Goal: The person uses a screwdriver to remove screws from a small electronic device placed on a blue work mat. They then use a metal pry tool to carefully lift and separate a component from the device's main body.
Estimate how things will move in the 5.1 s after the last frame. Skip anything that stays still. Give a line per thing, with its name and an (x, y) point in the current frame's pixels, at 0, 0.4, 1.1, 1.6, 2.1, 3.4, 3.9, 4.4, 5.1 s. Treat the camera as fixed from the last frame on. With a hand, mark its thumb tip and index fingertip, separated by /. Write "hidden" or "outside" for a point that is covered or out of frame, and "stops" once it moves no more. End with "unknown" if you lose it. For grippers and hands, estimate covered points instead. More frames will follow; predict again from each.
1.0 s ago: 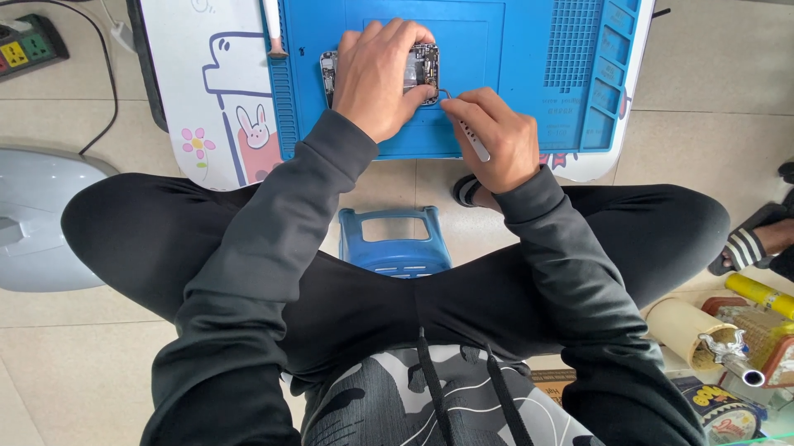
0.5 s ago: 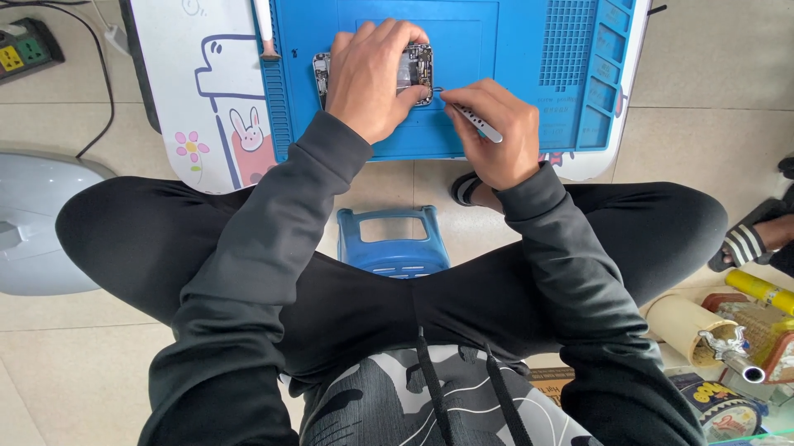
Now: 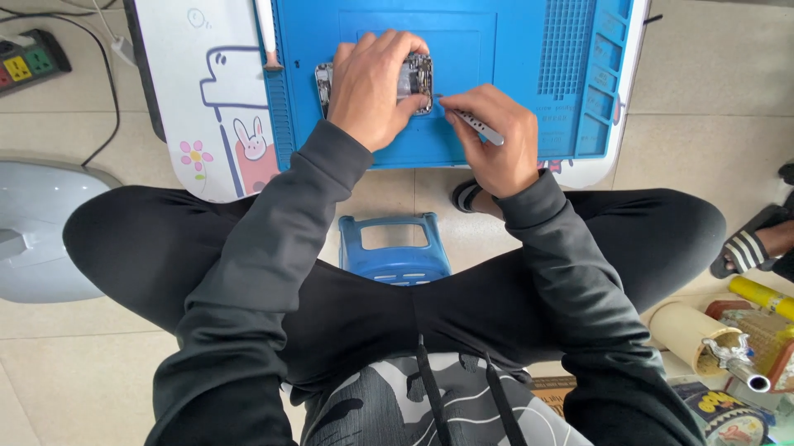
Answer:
metal tweezers: (475, 125) (472, 119) (478, 106) (475, 108) (475, 106) (472, 115) (470, 115) (471, 114) (478, 108)

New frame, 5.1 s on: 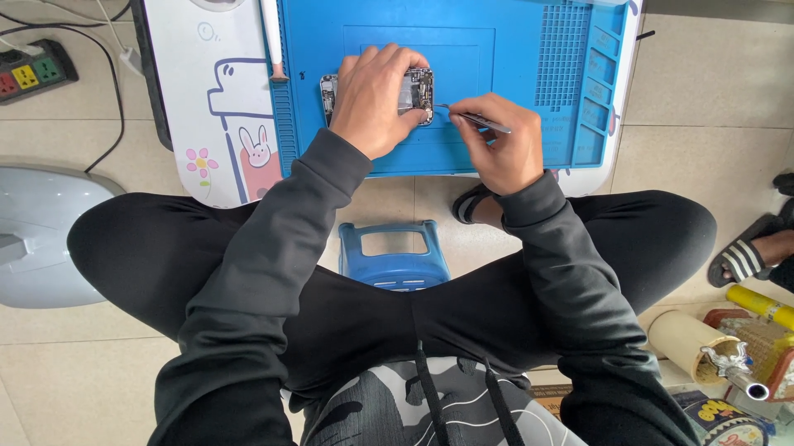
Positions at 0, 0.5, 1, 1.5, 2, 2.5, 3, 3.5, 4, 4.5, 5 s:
metal tweezers: (478, 119) (526, 91) (520, 100) (468, 112) (456, 103) (455, 100) (451, 119) (448, 121) (446, 116) (443, 111) (446, 108)
right hand: (456, 115)/(449, 112) (502, 84)/(500, 76) (497, 93)/(493, 85) (443, 116)/(439, 112) (437, 107)/(435, 106) (436, 107)/(434, 107) (436, 114)/(430, 111) (432, 114)/(430, 112) (434, 112)/(432, 109) stops

